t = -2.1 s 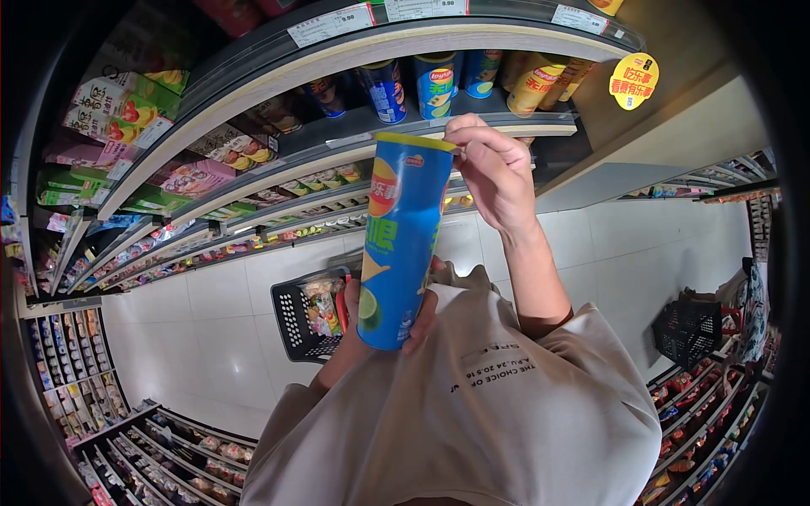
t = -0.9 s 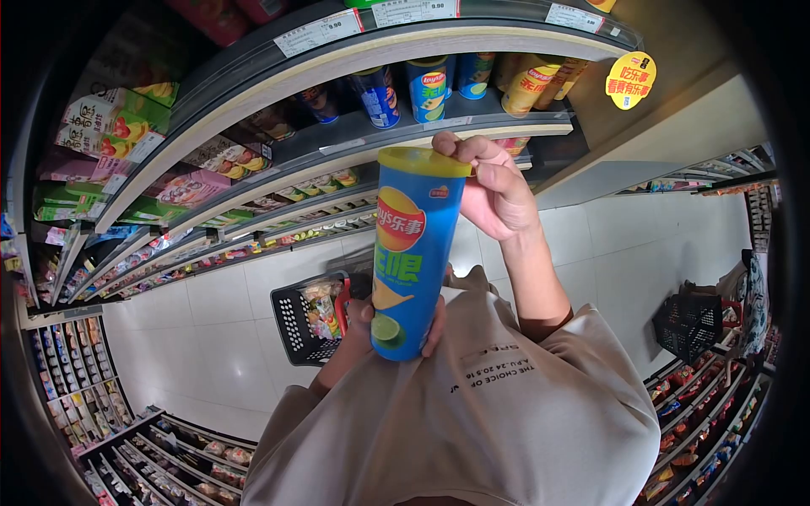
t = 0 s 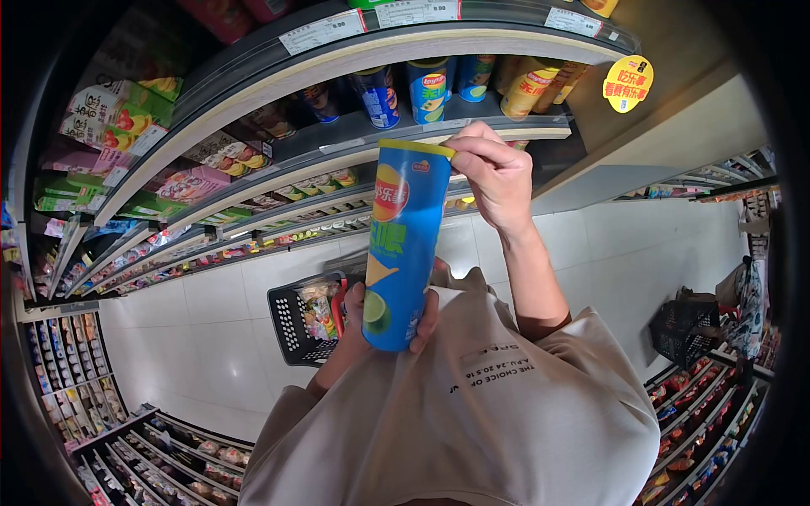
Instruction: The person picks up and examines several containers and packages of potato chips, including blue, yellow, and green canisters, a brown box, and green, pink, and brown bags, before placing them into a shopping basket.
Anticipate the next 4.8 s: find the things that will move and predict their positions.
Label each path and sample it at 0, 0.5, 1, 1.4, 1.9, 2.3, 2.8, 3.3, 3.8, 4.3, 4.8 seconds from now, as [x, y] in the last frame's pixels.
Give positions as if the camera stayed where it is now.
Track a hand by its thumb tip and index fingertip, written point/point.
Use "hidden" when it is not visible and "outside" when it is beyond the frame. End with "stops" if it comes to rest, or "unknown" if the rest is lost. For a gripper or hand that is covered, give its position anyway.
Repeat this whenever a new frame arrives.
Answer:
blue Lay's chip canister: [404, 243] [394, 240] [405, 231] [327, 222] [271, 210] [234, 244] [294, 308] [302, 306] [302, 306] [302, 306] hidden
yellow Lay's chip canister: [528, 89] [528, 89] [528, 89] [528, 89] [506, 90] [505, 89] [380, 204] [301, 238] [268, 255] [274, 242] [284, 254]
left hand: [350, 287]/[444, 264] [341, 270]/[435, 257] [354, 253]/[428, 250] [349, 263]/[345, 243] [359, 255]/[301, 230] [315, 266]/[284, 260] [328, 323]/[324, 328] [321, 308]/[321, 313] [269, 316]/[343, 279] [331, 319]/[291, 243] [336, 330]/[297, 254]
right hand: [453, 161]/[443, 145] [449, 158]/[446, 142] [451, 165]/[444, 158] [506, 120]/[521, 102] [509, 78]/[553, 64] [512, 84]/[553, 78] [432, 173]/[459, 143] [387, 149]/[333, 155] [349, 159]/[279, 156] [328, 167]/[316, 131] [324, 171]/[319, 147]

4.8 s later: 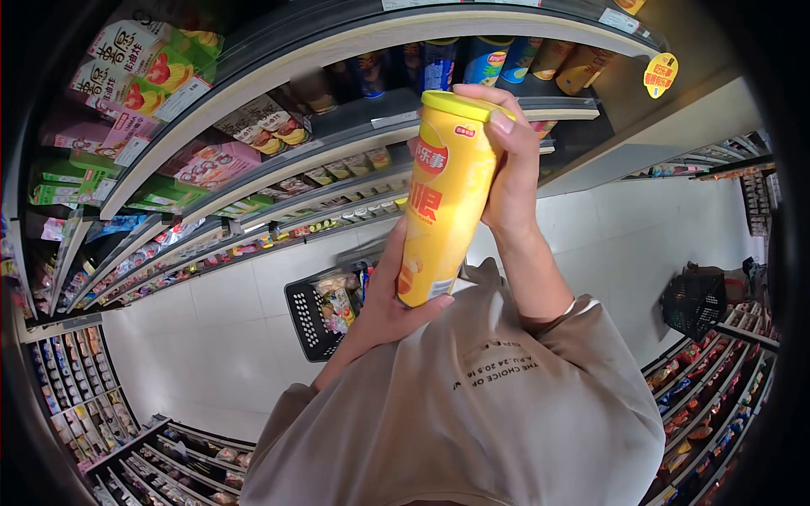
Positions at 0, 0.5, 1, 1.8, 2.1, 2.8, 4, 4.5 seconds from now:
yellow Lay's chip canister: [444, 199] [446, 204] [447, 205] [446, 203] [434, 205] [334, 302] stops
light green and white tomato chip box: hidden hidden hidden hidden hidden hidden [381, 162] [322, 236]
left hand: [446, 300]/[404, 215] [450, 307]/[409, 220] [453, 302]/[412, 216] [452, 298]/[406, 212] [444, 292]/[398, 208] [344, 318]/[342, 320] [336, 330]/[340, 328] [297, 288]/[304, 278]
right hand: [485, 114]/[461, 93] [488, 109]/[465, 101] [494, 112]/[458, 102] [476, 107]/[462, 104] [446, 117]/[436, 110] [383, 279]/[390, 260] [378, 173]/[384, 155] [324, 202]/[335, 176]

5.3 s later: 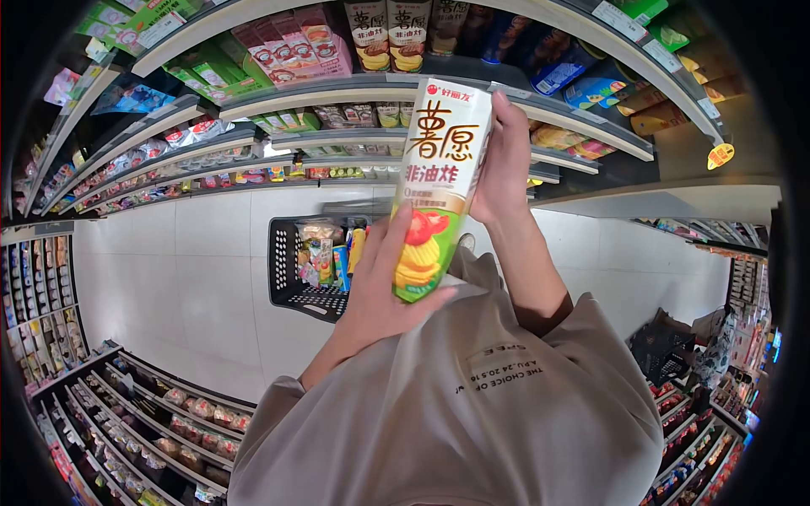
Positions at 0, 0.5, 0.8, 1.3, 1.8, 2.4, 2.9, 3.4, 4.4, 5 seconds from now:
light green and white tomato chip box: [438, 190] [428, 228] [450, 290] [493, 375] [515, 365] [344, 275] [353, 259] [353, 258] hidden hidden
dark green and white chip box: hidden hidden hidden hidden hidden hidden hidden hidden [442, 128] [402, 193]
left hand: [441, 284]/[395, 202] [450, 312]/[380, 239] [473, 363]/[422, 312] [510, 421]/[473, 386] [522, 414]/[494, 371] [359, 293]/[335, 282] [356, 292]/[341, 286] [351, 288]/[341, 285] [355, 262]/[350, 261] [360, 306]/[382, 218]
right hand: [497, 94]/[435, 92] [481, 131]/[410, 128] [489, 176]/[407, 194] [518, 297]/[464, 315] [546, 290]/[495, 304] [428, 250]/[421, 258] [437, 226]/[434, 232] [448, 198]/[447, 202] [444, 141]/[447, 120] [459, 100]/[408, 89]

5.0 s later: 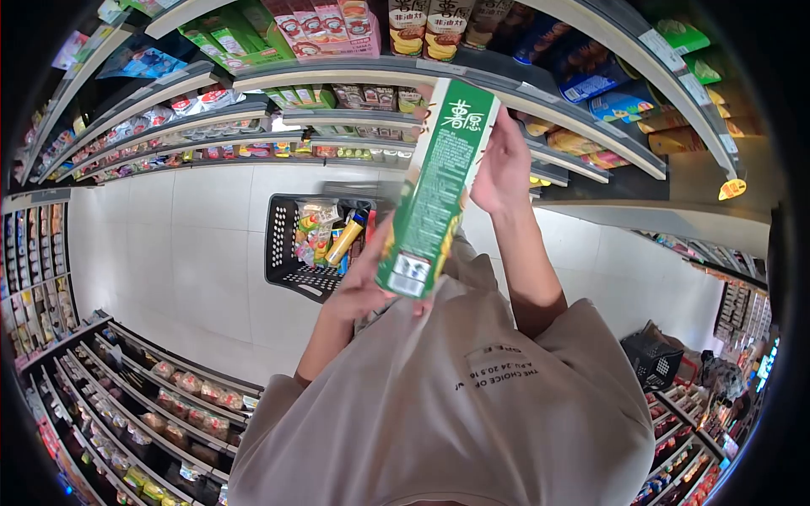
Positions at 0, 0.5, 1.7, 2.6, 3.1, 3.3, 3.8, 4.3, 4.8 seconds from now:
dark green and white chip box: [438, 188] [436, 205] [422, 241] [489, 339] [467, 366] [451, 368] [324, 373] [293, 343] [325, 268]
left hand: [386, 303]/[410, 210] [402, 344]/[391, 237] [400, 383]/[387, 283] [497, 445]/[481, 388] [489, 468]/[462, 415] [469, 471]/[442, 421] [339, 478]/[305, 428] [278, 377]/[284, 370] [318, 289]/[312, 279]
right hand: [506, 102]/[452, 81] [473, 100]/[412, 74] [427, 160]/[371, 153] [543, 332]/[500, 327] [506, 368]/[458, 372] [474, 376]/[427, 377] [258, 392]/[244, 390] [308, 327]/[312, 308] [353, 264]/[356, 255]

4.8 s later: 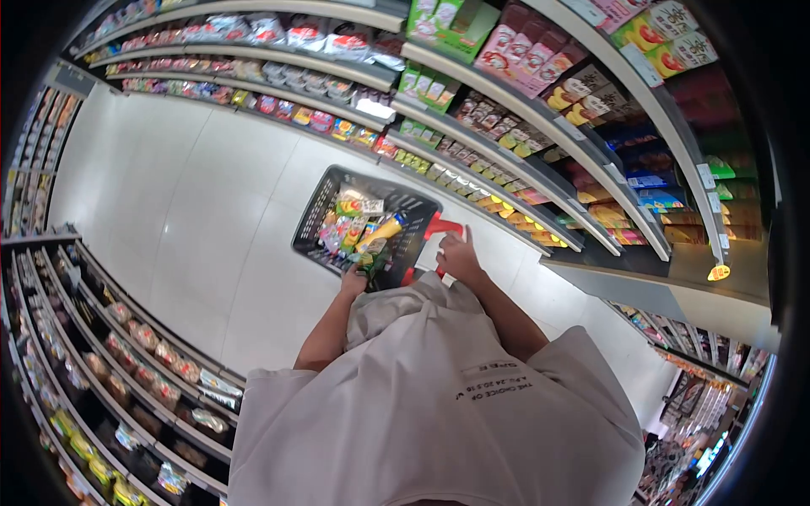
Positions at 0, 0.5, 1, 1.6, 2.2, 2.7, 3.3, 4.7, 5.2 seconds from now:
dark green and white chip box: [370, 257] [353, 199] stops
black shopping basket with red handle: [366, 229] [360, 208] [333, 174] [337, 167] [347, 177] [349, 145] stops
long bright green snack packet: hidden hidden [451, 1] [451, 1] [478, 5] [418, 75] [411, 66] [447, 79] [452, 74]
left hand: [367, 274]/[359, 263] [338, 248]/[334, 247] [278, 220]/[279, 225] [460, 12]/outside [485, 11]/[484, 1] outside outside [352, 9]/outside [356, 3]/outside
right hand: [438, 255]/[442, 248] [420, 224]/[428, 226] [383, 191]/[394, 193] [382, 181]/[395, 180] [387, 181]/[398, 178] [460, 104]/[408, 100] [456, 127]/[484, 96] [516, 142]/[569, 119] [508, 136]/[565, 114]

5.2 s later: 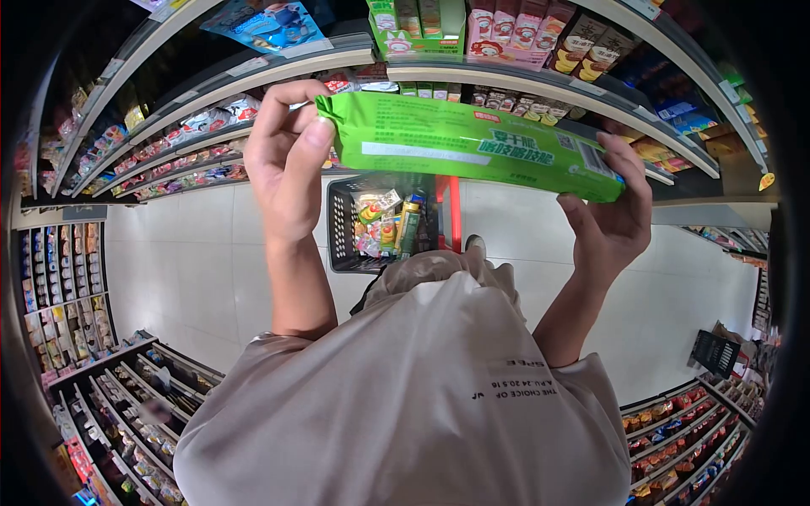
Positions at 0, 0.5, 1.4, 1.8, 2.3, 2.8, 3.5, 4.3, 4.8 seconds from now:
long bright green snack packet: [471, 142] [471, 140] [468, 142] [481, 150] [476, 150] [463, 148] [428, 150] [437, 165] [443, 175]
left hand: [320, 119]/[318, 90] [341, 114]/[345, 72] [327, 130]/[337, 99] [345, 125]/[347, 112] [342, 138]/[344, 125] [348, 114]/[340, 118] [282, 114]/[287, 123] [270, 132]/[266, 129] [262, 126]/[280, 127]
right hand: [556, 197]/[612, 152] [549, 182]/[591, 146] [543, 180]/[594, 142] [551, 185]/[594, 146] [561, 191]/[588, 155] [555, 170]/[554, 146] [550, 185]/[544, 149] [566, 190]/[573, 160] [559, 210]/[574, 189]

